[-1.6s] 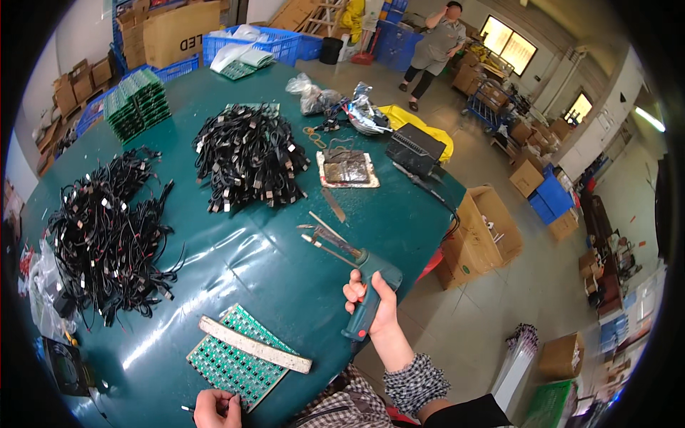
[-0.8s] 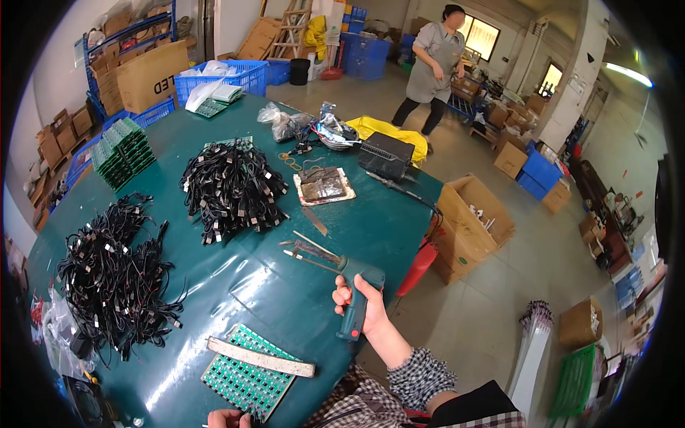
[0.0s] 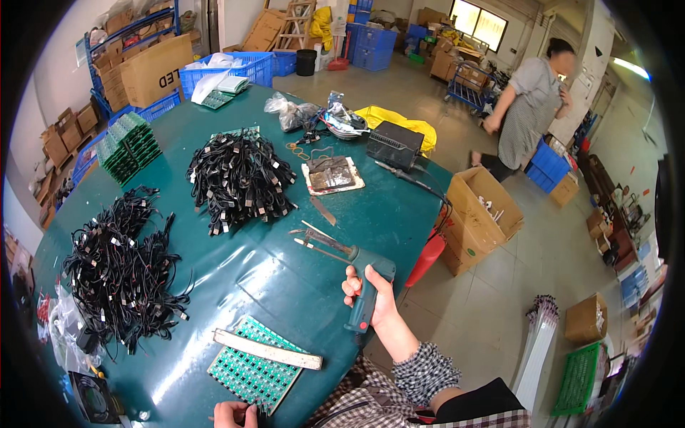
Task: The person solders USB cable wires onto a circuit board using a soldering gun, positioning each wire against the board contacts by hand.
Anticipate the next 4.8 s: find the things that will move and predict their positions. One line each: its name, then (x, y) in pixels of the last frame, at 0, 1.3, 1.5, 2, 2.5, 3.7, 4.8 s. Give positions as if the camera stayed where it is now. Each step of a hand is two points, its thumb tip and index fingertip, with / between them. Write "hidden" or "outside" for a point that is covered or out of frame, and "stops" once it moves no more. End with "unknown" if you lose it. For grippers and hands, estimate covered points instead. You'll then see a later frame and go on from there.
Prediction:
teal soldering gun: (367, 264) (376, 250) (373, 252) (376, 250) (368, 251) hidden (286, 329)
bundled black USB cable: (242, 417) (227, 419) (226, 422) (236, 427) stops
bundled black USB cable: hidden hidden hidden hidden (136, 340) (147, 349) (260, 400)
left hand: (252, 408)/(244, 409) (260, 399)/(250, 401) (260, 403)/(251, 405) (203, 401)/(188, 401) (147, 349)/(139, 348) (144, 351)/(144, 341) (255, 399)/(255, 389)
right hand: (370, 264)/(348, 272) (383, 251)/(364, 256) (380, 254)/(364, 259) (383, 252)/(367, 257) (374, 253)/(358, 257) (373, 239)/(358, 245) (278, 356)/(264, 338)

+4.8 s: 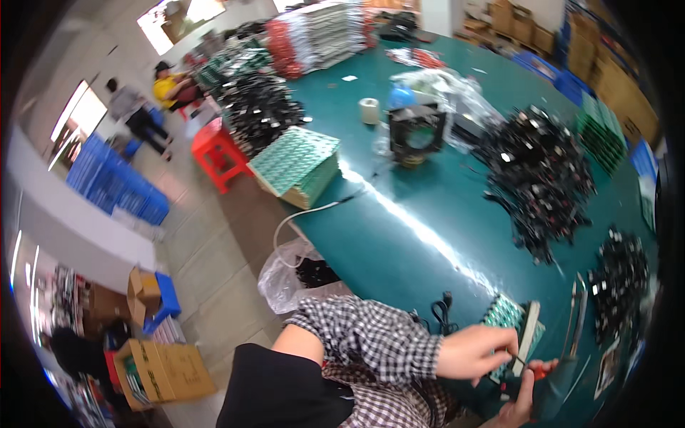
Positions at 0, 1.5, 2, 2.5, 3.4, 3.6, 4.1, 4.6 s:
teal soldering gun: (559, 377) (555, 371) (557, 367) (555, 374) (517, 392) (523, 386) (520, 390) (517, 397)
bundled black USB cable: (501, 358) hidden hidden hidden (470, 383) (469, 388) (463, 380) (458, 379)
left hand: (507, 356)/(511, 354) (503, 383)/(506, 368) (501, 378)/(499, 374) (511, 380)/(508, 372) (478, 391)/(481, 385) (470, 396)/(479, 390) (470, 386)/(479, 382) (471, 386)/(477, 382)
right hand: (533, 370)/(549, 356) (508, 391)/(529, 369) (502, 390)/(530, 366) (502, 389)/(521, 368) (483, 390)/(506, 378) (487, 390)/(506, 376) (479, 393)/(505, 377) (474, 393)/(501, 383)

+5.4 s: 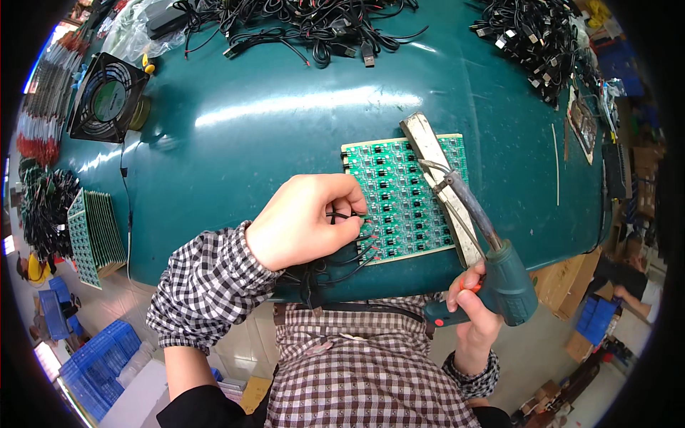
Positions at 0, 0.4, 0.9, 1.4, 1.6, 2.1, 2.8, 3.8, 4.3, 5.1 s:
teal soldering gun: (504, 270) (506, 272) (505, 287) (497, 299) (497, 299) (492, 304) hidden (545, 230) (531, 224) (530, 221)
bundled black USB cable: (336, 217) (346, 210) (352, 217) (350, 216) (349, 215) (354, 220) hidden (345, 212) (316, 206) (317, 200)
left hand: (355, 222)/(352, 218) (359, 224)/(353, 221) (360, 223)/(354, 215) (359, 221)/(351, 215) (358, 221)/(352, 214) (363, 224)/(356, 218) (370, 210)/(369, 207) (363, 223)/(352, 215) (336, 213)/(327, 209) (337, 203)/(330, 204)
right hand: (458, 294)/(478, 264) (466, 295)/(482, 268) (486, 304)/(479, 275) (473, 322)/(463, 300) (476, 322)/(465, 296) (469, 325)/(462, 302) (549, 190)/(529, 181) (546, 234)/(531, 219) (527, 230)/(512, 212) (527, 224)/(511, 205)

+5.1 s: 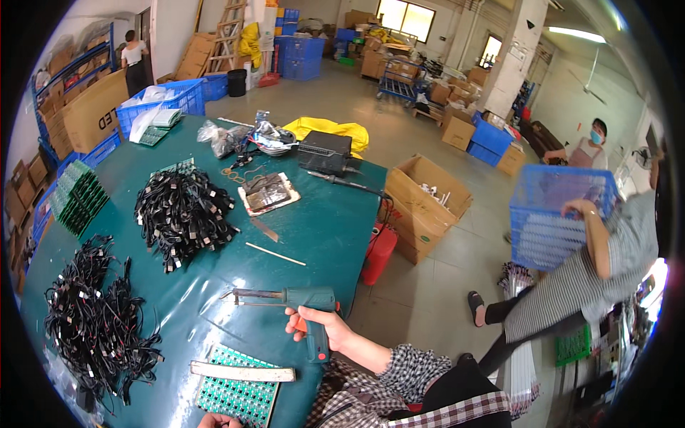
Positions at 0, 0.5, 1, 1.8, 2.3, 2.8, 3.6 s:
teal soldering gun: (304, 300) (307, 298) (308, 298) (318, 283) (330, 333) (324, 354) (331, 373)
bundled black USB cable: (226, 427) (224, 426) (224, 426) (235, 419) stops
right hand: (301, 307)/(287, 311) (303, 306)/(290, 311) (305, 305)/(293, 309) (323, 286)/(307, 294) (342, 350)/(322, 345) (331, 376)/(322, 367) (337, 405)/(331, 383)

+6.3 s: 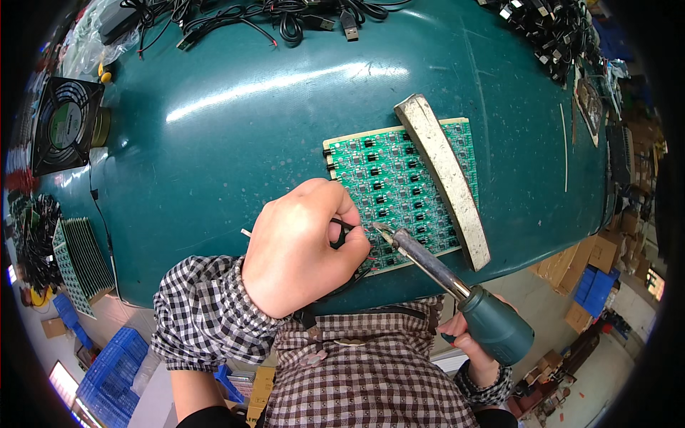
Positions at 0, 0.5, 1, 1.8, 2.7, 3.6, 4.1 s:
right hand: (441, 340)/(460, 302) (437, 340)/(460, 300) (445, 339)/(463, 304) (461, 345)/(467, 304) (449, 345)/(458, 310) (449, 345)/(464, 303) (445, 344)/(453, 319)

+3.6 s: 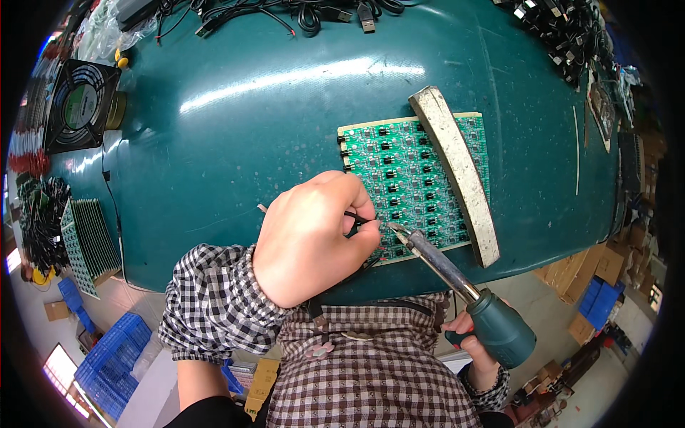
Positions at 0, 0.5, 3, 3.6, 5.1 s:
teal soldering gun: (489, 311) (488, 311) (582, 138) (582, 138) (578, 192)
bundled black USB cable: (354, 221) (354, 221) (280, 214) (278, 188) (292, 229)
left hand: (365, 226)/(359, 215) (363, 227)/(359, 215) (346, 209)/(356, 198) (341, 206)/(354, 183) (311, 203)/(293, 176)
right hand: (454, 343)/(471, 301) (449, 342)/(459, 317) (593, 201)/(573, 187) (587, 203)/(571, 188) (581, 206)/(564, 188)

